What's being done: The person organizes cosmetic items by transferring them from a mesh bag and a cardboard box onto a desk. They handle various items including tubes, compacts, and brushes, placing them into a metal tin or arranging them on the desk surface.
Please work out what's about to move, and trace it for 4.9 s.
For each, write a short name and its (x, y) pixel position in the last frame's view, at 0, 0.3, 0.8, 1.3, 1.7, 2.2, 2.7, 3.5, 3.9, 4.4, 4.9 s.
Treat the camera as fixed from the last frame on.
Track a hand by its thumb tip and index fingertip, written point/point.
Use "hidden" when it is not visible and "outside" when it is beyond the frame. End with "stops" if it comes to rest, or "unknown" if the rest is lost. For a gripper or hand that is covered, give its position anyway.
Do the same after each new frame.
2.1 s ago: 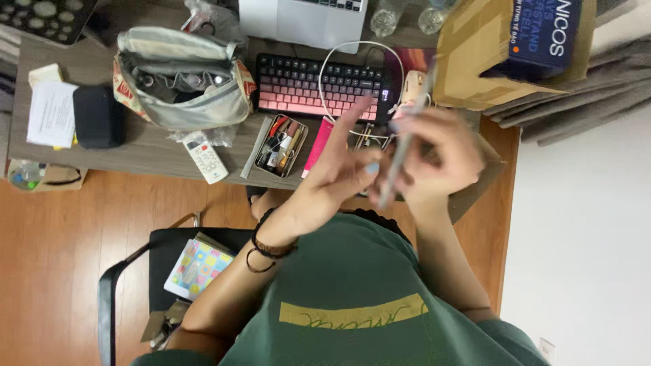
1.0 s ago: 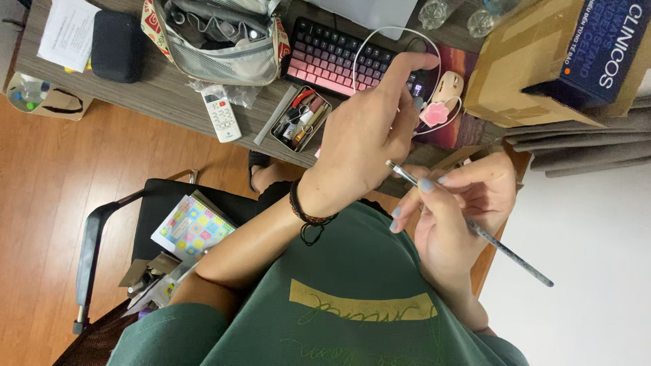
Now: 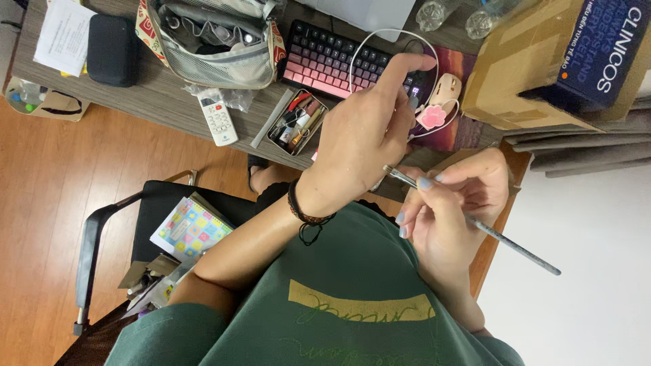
thin gray makeup brush: (472, 220) (476, 222) (464, 223) (466, 224) (453, 191) (449, 199) (446, 209) (449, 207) (437, 210) (432, 172) (339, 91)
left hand: (404, 106)/(421, 58) (403, 107)/(422, 58) (405, 110)/(423, 61) (403, 108)/(423, 63) (394, 107)/(414, 61) (392, 105)/(412, 58) (389, 104)/(407, 57) (384, 103)/(401, 59) (369, 106)/(386, 66) (362, 114)/(374, 81) (331, 120)/(321, 83)
right hand: (430, 178)/(449, 178) (429, 178)/(451, 178) (418, 185)/(439, 187) (421, 188)/(440, 187) (435, 163)/(442, 160) (424, 164)/(437, 160) (415, 170)/(435, 166) (423, 168)/(437, 167) (405, 173)/(418, 174) (403, 140)/(414, 139) (338, 129)/(338, 83)

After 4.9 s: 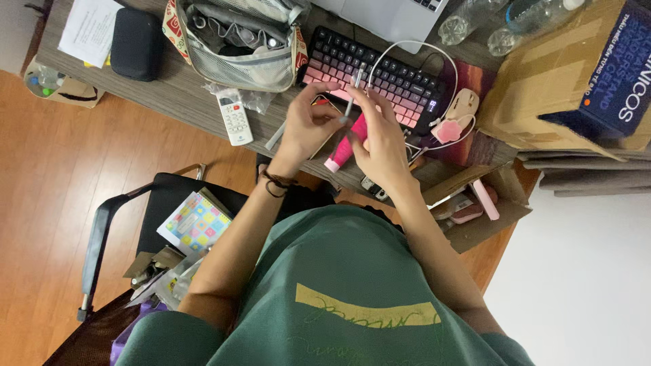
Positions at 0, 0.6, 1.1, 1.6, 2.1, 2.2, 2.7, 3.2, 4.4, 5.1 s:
flat pale pink palette box: (484, 199) (484, 199) (484, 199) (484, 199) (484, 199) (484, 199) (484, 199) (484, 199) (520, 191) (524, 235)
left hand: (344, 122)/(334, 85) (311, 135)/(304, 111) (296, 119)/(288, 99) (295, 134)/(297, 112) (302, 134)/(304, 113) (301, 135)/(304, 114) (379, 167)/(386, 147) (382, 163)/(390, 129) (381, 166)/(392, 133) (418, 175)/(433, 159)
right hand: (351, 132)/(353, 87) (382, 133)/(406, 96) (456, 139)/(478, 117) (499, 177)/(517, 166) (494, 176)/(504, 165) (494, 176)/(504, 165) (512, 185)/(521, 175) (524, 241)/(527, 234) (494, 203)/(535, 197) (521, 257)/(531, 248)

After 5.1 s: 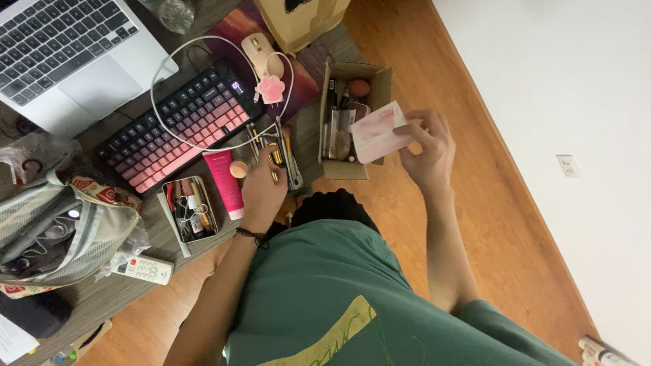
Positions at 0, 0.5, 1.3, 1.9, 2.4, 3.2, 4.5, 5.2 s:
flat pale pink palette box: (380, 132) (398, 130) (401, 129) (355, 99) stops
left hand: (282, 170)/(275, 148) (297, 170)/(294, 146) (326, 155)/(315, 116) (319, 156)/(307, 121) (320, 155)/(305, 124) (320, 155)/(306, 129) (320, 159)/(305, 137) (306, 159)/(298, 132)
right hand: (407, 142)/(400, 132) (431, 133)/(419, 122) (432, 129)/(421, 117) (381, 86)/(368, 83) (371, 110)/(378, 102) (361, 99)/(368, 109) (352, 113)/(374, 100) (372, 116)/(375, 113)

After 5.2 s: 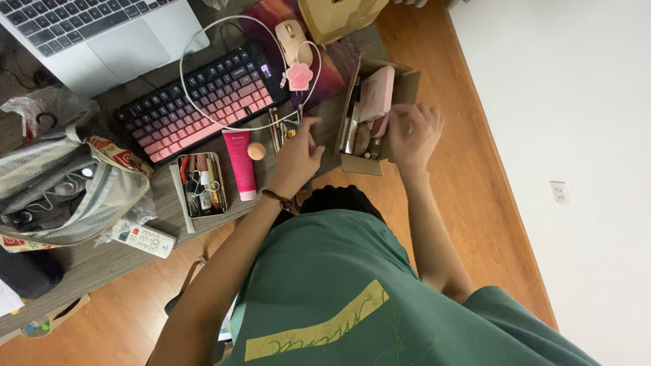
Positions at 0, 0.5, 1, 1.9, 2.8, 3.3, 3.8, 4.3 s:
flat pale pink palette box: (377, 93) (377, 91) (350, 110) (405, 83) (376, 88) stops
left hand: (322, 149)/(317, 120) (324, 143)/(320, 118) (344, 133)/(330, 84) (349, 114)/(329, 66) (329, 142)/(326, 117) (329, 144)/(326, 122) (327, 149)/(323, 127) (317, 155)/(311, 133)
right hand: (394, 113)/(397, 109) (370, 104)/(405, 75) (352, 106)/(374, 68) (407, 89)/(420, 80) (395, 113)/(391, 85) (391, 127)/(395, 94) (386, 132)/(388, 96) (375, 134)/(378, 88)

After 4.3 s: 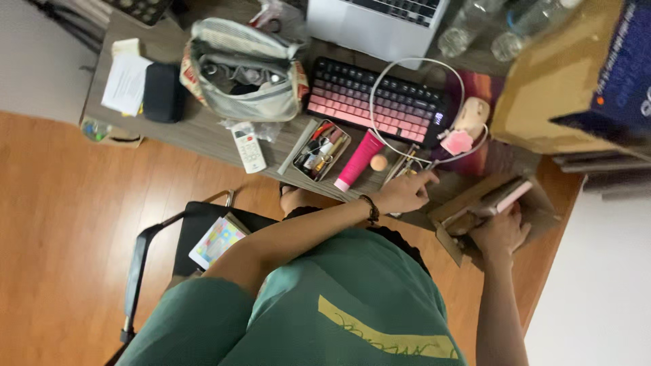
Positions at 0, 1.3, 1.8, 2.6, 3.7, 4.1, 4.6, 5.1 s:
rounded pink compact case: hidden (377, 138) (301, 97) (252, 100) (266, 98) stops
left hand: (426, 199)/(436, 180) (371, 123)/(361, 86) (257, 111)/(231, 87) (228, 74)/(192, 37) (314, 187)/(318, 152) (314, 189)/(313, 159) (305, 175)/(294, 153) (446, 220)/(458, 174)
right hand: (471, 223)/(507, 195) (361, 172)/(401, 94) (305, 105)/(309, 94) (259, 102)/(261, 94) (404, 182)/(448, 153) (403, 194)/(432, 160) (389, 201)/(388, 181) (456, 195)/(450, 191)

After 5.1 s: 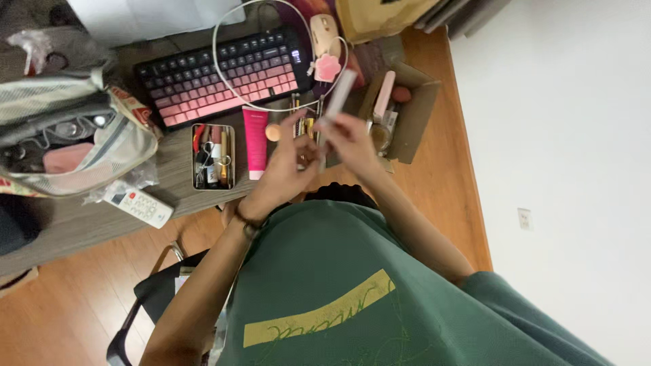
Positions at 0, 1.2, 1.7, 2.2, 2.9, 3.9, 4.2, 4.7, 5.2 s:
slim white cosmetic box: (338, 100) (363, 129) stops
small pale pink lipstick tube: hidden hidden hidden hidden hidden hidden (428, 106) (348, 88) (358, 106)
left hand: (320, 160)/(301, 112) (279, 161)/(269, 133) (280, 160)/(275, 137) (270, 163)/(264, 139) (318, 156)/(320, 136) (378, 127)/(404, 105) (399, 113)/(398, 89) (361, 94)/(356, 75) (365, 113)/(358, 84)
right hand: (322, 129)/(317, 128) (404, 116)/(399, 112) (388, 110)/(390, 107) (384, 116)/(388, 107) (390, 119)/(388, 116) (401, 122)/(405, 116) (437, 113)/(438, 115) (393, 124)/(418, 102) (406, 109)/(419, 91)

